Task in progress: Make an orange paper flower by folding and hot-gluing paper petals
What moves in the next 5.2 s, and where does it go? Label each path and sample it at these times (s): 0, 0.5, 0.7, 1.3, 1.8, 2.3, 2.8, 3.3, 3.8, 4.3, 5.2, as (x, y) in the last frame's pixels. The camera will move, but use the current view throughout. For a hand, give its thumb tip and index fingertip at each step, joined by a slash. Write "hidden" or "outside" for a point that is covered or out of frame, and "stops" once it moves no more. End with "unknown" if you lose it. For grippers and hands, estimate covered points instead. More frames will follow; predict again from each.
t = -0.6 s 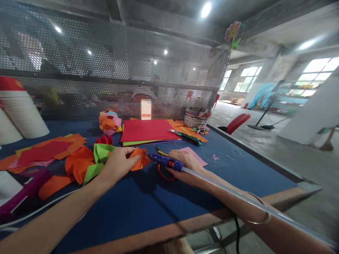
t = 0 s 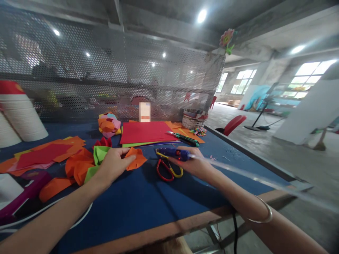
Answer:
blue hot glue gun: (176, 153) (187, 148) (190, 147) (195, 147) stops
folded orange paper petal: (136, 159) (136, 160) (137, 160) (138, 162) (140, 166) (141, 168) (141, 169) (142, 168) (140, 168) (140, 169) (140, 165)
left hand: (138, 156)/(139, 154) (139, 158)/(140, 159) (140, 158)/(141, 158) (141, 159)/(142, 158) (147, 163)/(146, 163) (147, 166)/(145, 167) (146, 167)/(144, 170) (145, 167)/(144, 169) (146, 164)/(144, 165) (149, 164)/(146, 166) (141, 154)/(141, 157)

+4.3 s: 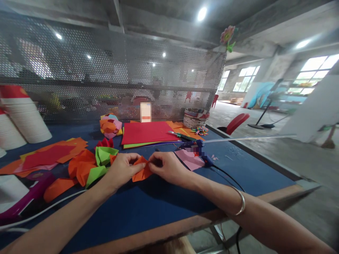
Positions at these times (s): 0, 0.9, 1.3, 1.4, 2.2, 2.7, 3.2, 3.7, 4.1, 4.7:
blue hot glue gun: (196, 147) (196, 147) (196, 147) (196, 147) (196, 147) (196, 147) (196, 147) (196, 147) (195, 145) (164, 156)
folded orange paper petal: (141, 169) (141, 165) (144, 160) (146, 159) (146, 169) (147, 169) (146, 167) (145, 164) (143, 164) (139, 160)
left hand: (150, 164)/(147, 166) (142, 155)/(142, 158) (141, 153)/(140, 154) (143, 156)/(141, 155) (147, 161)/(147, 162) (149, 162)/(148, 161) (150, 161)/(148, 161) (151, 161)/(148, 160) (147, 160)/(146, 159) (142, 155)/(141, 155)
right hand: (151, 165)/(148, 167) (149, 157)/(149, 165) (150, 163)/(153, 168) (154, 160)/(153, 164) (152, 158)/(148, 160) (150, 158)/(150, 161) (167, 154)/(158, 156) (208, 155)/(205, 150) (189, 149)/(193, 153) (159, 162)/(162, 161)

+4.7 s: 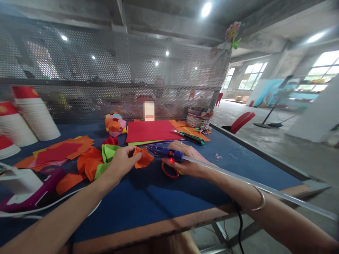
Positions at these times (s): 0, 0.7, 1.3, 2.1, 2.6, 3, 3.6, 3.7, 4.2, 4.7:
blue hot glue gun: (168, 153) (169, 155) (170, 155) (171, 156) (173, 155) (172, 156) (198, 145) stops
right hand: (163, 159)/(166, 158) (163, 162)/(169, 163) (164, 162)/(170, 162) (165, 161)/(173, 163) (166, 161)/(172, 162) (166, 162)/(173, 163) (191, 148)/(195, 155) (191, 150)/(197, 157) (207, 169)/(209, 165) (157, 147)/(152, 149)

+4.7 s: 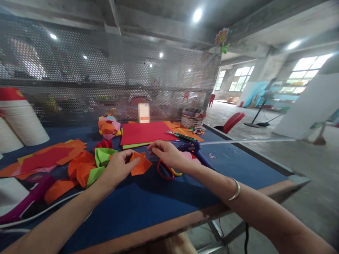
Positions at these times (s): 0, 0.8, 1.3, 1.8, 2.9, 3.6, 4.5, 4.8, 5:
folded orange paper petal: (140, 163) (143, 168) (144, 168) (142, 168) (142, 165) (145, 172) (146, 163) (144, 159) (137, 153)
left hand: (145, 158)/(143, 159) (146, 162)/(145, 163) (147, 164)/(146, 166) (144, 163)/(144, 164) (147, 160)/(146, 160) (145, 163)/(144, 167) (142, 158)/(140, 162) (140, 155)/(137, 160) (137, 150)/(133, 150)
right hand: (153, 149)/(147, 151) (145, 160)/(149, 164) (148, 161)/(147, 165) (147, 159)/(147, 165) (149, 162)/(147, 164) (151, 162)/(149, 166) (153, 162)/(159, 168) (150, 157)/(157, 167) (150, 153)/(153, 164)

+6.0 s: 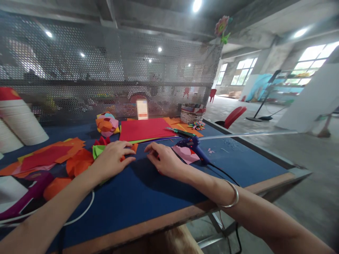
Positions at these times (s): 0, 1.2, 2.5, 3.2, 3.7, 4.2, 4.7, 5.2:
folded orange paper petal: (121, 158) (121, 158) (142, 162) (137, 159) (144, 160) (144, 160) (142, 160) (140, 167)
left hand: (135, 156)/(136, 155) (123, 145)/(113, 148) (138, 152)/(137, 144) (130, 151)/(127, 154) (141, 156)/(141, 157) (146, 158)/(145, 149) (146, 156)/(144, 156) (143, 162)/(142, 158)
right hand: (150, 156)/(145, 153) (148, 159)/(146, 157) (148, 158)/(144, 156) (144, 158)/(147, 159) (149, 155)/(155, 157) (148, 157)/(152, 156) (145, 157)/(148, 157) (145, 161)/(149, 163)

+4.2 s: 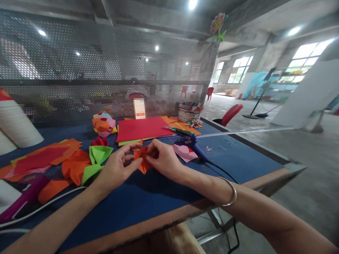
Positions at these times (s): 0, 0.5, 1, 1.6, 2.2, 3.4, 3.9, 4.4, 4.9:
folded orange paper petal: (141, 159) (139, 160) (138, 166) (137, 164) (137, 161) (139, 163) (138, 165) (138, 165) (135, 162)
left hand: (144, 158)/(143, 149) (143, 155)/(142, 155) (141, 162)/(140, 157) (140, 160)/(141, 156) (144, 156)/(139, 154) (145, 159)/(142, 157) (141, 156)/(140, 158) (139, 156)/(139, 158) (136, 155)/(135, 155)
right hand: (146, 156)/(150, 155) (142, 157)/(146, 157) (143, 161)/(147, 162) (145, 161)/(147, 162) (142, 155)/(141, 153) (146, 155)/(140, 158) (143, 158)/(142, 160) (142, 157)/(141, 159) (145, 154)/(144, 156)

